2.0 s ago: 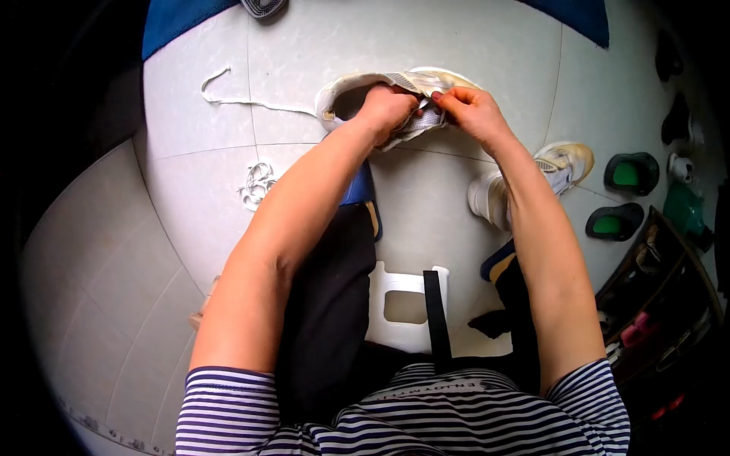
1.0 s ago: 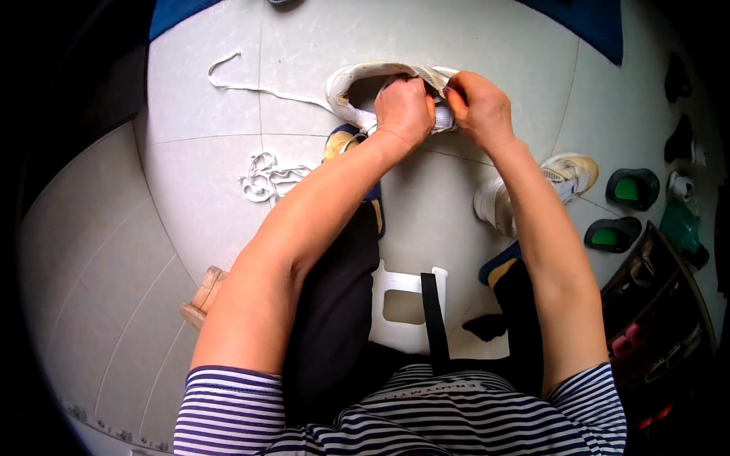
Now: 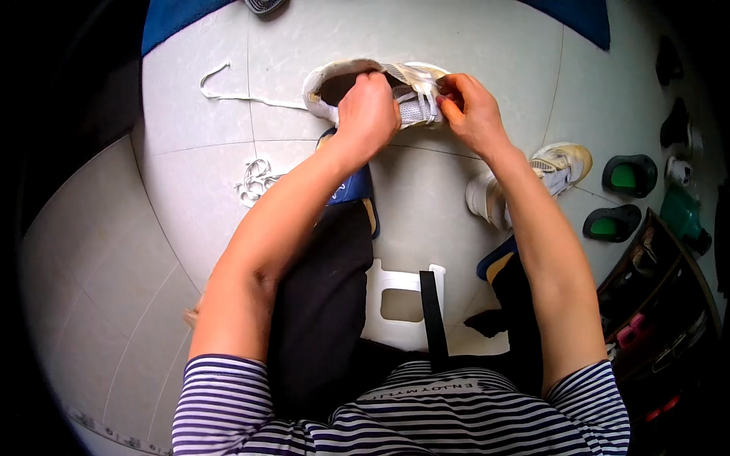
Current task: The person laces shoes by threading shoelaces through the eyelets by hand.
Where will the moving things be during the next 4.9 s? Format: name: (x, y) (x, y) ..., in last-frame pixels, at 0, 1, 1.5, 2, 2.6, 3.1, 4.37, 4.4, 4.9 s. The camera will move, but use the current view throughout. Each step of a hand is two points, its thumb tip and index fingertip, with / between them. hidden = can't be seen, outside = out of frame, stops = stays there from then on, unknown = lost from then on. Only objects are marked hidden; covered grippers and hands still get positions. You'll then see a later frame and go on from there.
white and tan sneaker: (386, 91) (398, 111) (387, 124) (387, 124) (387, 124) (387, 124) (395, 103) stops
white shoelace: (287, 106) (413, 137) (389, 244) (351, 300) (395, 258) (414, 230) (416, 169) stops
left hand: (388, 95)/(379, 91) (407, 178)/(399, 178) (311, 301)/(315, 298) (269, 371)/(276, 361) (321, 274)/(319, 267) (377, 247)/(373, 245) (400, 135)/(403, 128) stops
right hand: (443, 98)/(445, 86) (444, 111)/(481, 95) (459, 151)/(456, 169) (461, 159)/(477, 148) (464, 255)/(469, 259) (458, 228)/(446, 192) (420, 151)/(424, 153) (419, 150)/(424, 153) (415, 139)/(418, 143)

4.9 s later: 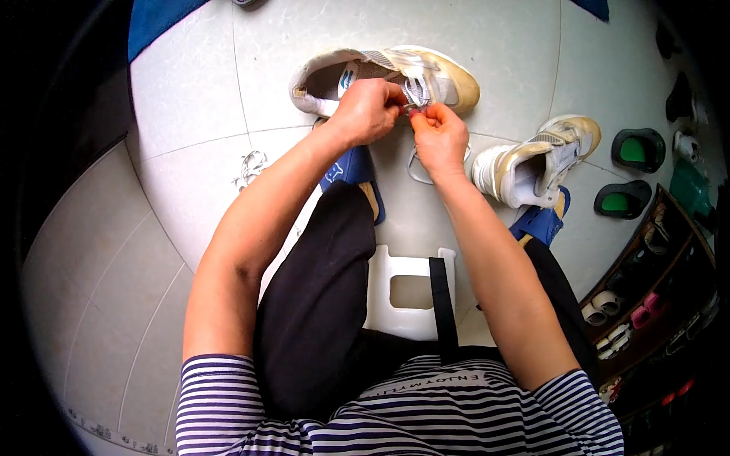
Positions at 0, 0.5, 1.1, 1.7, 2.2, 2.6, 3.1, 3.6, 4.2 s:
white and tan sneaker: (390, 78) (390, 75) (390, 66) (390, 62) (393, 60) (395, 62) stops
white shoelace: (414, 142) (416, 144) (420, 146) (422, 140) stops
left hand: (395, 108)/(403, 104) (400, 107)/(409, 96) (400, 92)/(409, 83) (403, 89)/(409, 85) (405, 89)/(408, 88) (408, 85)/(404, 84) (411, 98)/(412, 100) stops
right hand: (413, 114)/(417, 119) (413, 107)/(417, 112) (415, 89)/(422, 85) (415, 90)/(415, 98) (417, 91)/(416, 97) (425, 97)/(425, 101) (420, 107)/(421, 112) (414, 103)/(413, 108) (420, 102)/(417, 106)

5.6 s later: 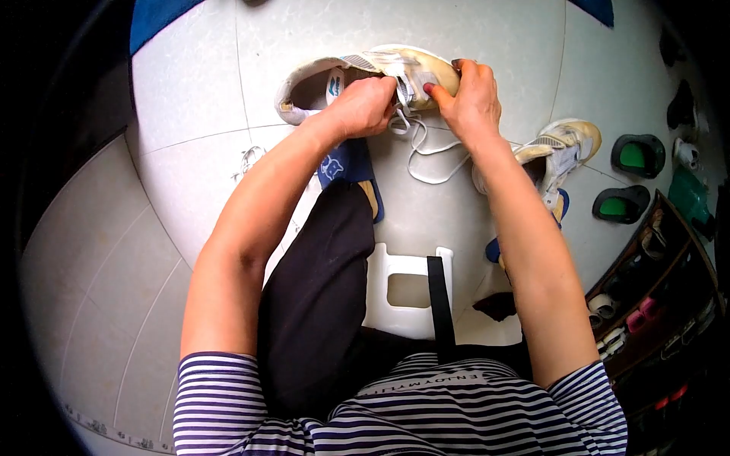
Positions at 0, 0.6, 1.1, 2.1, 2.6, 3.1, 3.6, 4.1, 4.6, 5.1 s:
white shoelace: (416, 139) (387, 129) (387, 119) (416, 135) (305, 106) (304, 145) (410, 94) (378, 115) stops
left hand: (389, 102)/(384, 97) (383, 112)/(388, 110) (385, 100)/(386, 101) (384, 100)/(382, 96) (131, 180)/(129, 176) (168, 290)/(172, 291) (385, 115)/(383, 109) (338, 105)/(332, 109) (348, 118)/(346, 111) (366, 99)/(372, 102)
right hand: (436, 84)/(457, 65) (392, 118)/(398, 124) (395, 99)/(396, 104) (425, 81)/(454, 72) (433, 80)/(459, 67) (445, 78)/(468, 65) (445, 81)/(470, 66) (434, 78)/(455, 62) (435, 78)/(456, 58) (466, 46)/(491, 28)

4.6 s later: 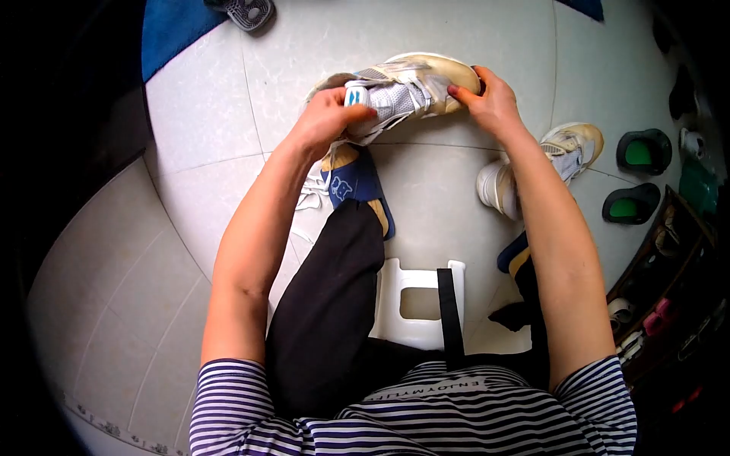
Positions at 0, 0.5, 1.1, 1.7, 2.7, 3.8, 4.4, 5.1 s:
white and tan sneaker: (395, 93) (410, 85) (419, 91) (412, 89) (413, 86) (416, 74) stops
white shoelace: (401, 112) (401, 112) (379, 166) (568, 67) (643, 64) (478, 93) (441, 72) (442, 80)
left hand: (373, 116)/(371, 112) (393, 93)/(397, 99) (389, 104)/(387, 112) (384, 97)/(370, 104) (385, 84)/(375, 69) (474, 119)/(475, 129) (455, 119)/(445, 140) (441, 99)/(439, 120)
right hand: (450, 88)/(468, 73) (477, 58)/(497, 43) (388, 140)/(381, 143) (684, 90)/(643, 92) unknown

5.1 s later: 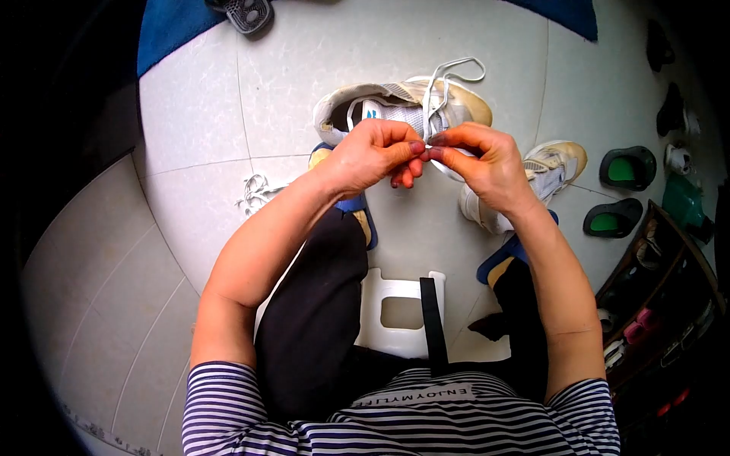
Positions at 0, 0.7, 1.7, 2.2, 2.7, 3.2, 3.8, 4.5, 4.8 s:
white shoelace: (428, 125) (428, 108) (429, 134) (428, 135) (427, 136) (428, 136) (426, 145) (433, 125) (430, 126)
left hand: (425, 142)/(421, 161) (405, 106)/(411, 114) (401, 104)/(410, 106) (402, 107)/(412, 109) (404, 108)/(413, 113) (404, 108)/(412, 113) (406, 109)/(413, 113) (425, 110)/(424, 141) (422, 126)/(419, 140)
right hand: (440, 154)/(439, 144) (441, 99)/(443, 95) (422, 96)/(420, 94) (425, 102)/(420, 98) (427, 108)/(420, 103) (425, 107)/(420, 102) (416, 112)/(412, 102) (437, 123)/(437, 117) (434, 134)/(435, 126)

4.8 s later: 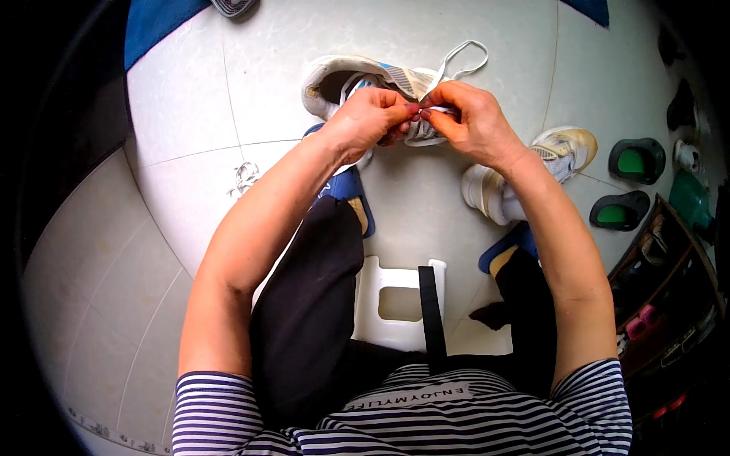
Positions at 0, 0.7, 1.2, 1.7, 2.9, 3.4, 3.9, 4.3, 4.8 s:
white shoelace: (427, 105) (421, 103) (424, 102) (423, 111) (420, 114) stops
left hand: (418, 105)/(415, 120) (413, 100)/(411, 109) (401, 93)/(410, 99) (399, 93)/(408, 96) (406, 92)/(411, 94) (407, 94)/(411, 97) (410, 92)/(395, 96) (403, 102)/(411, 103) (408, 91)/(410, 96)
right hand: (432, 113)/(432, 105) (425, 105)/(425, 103) (426, 85)/(428, 81) (422, 84)/(421, 76) (424, 90)/(418, 84) (426, 90)/(421, 85) (426, 93)/(423, 83) stops

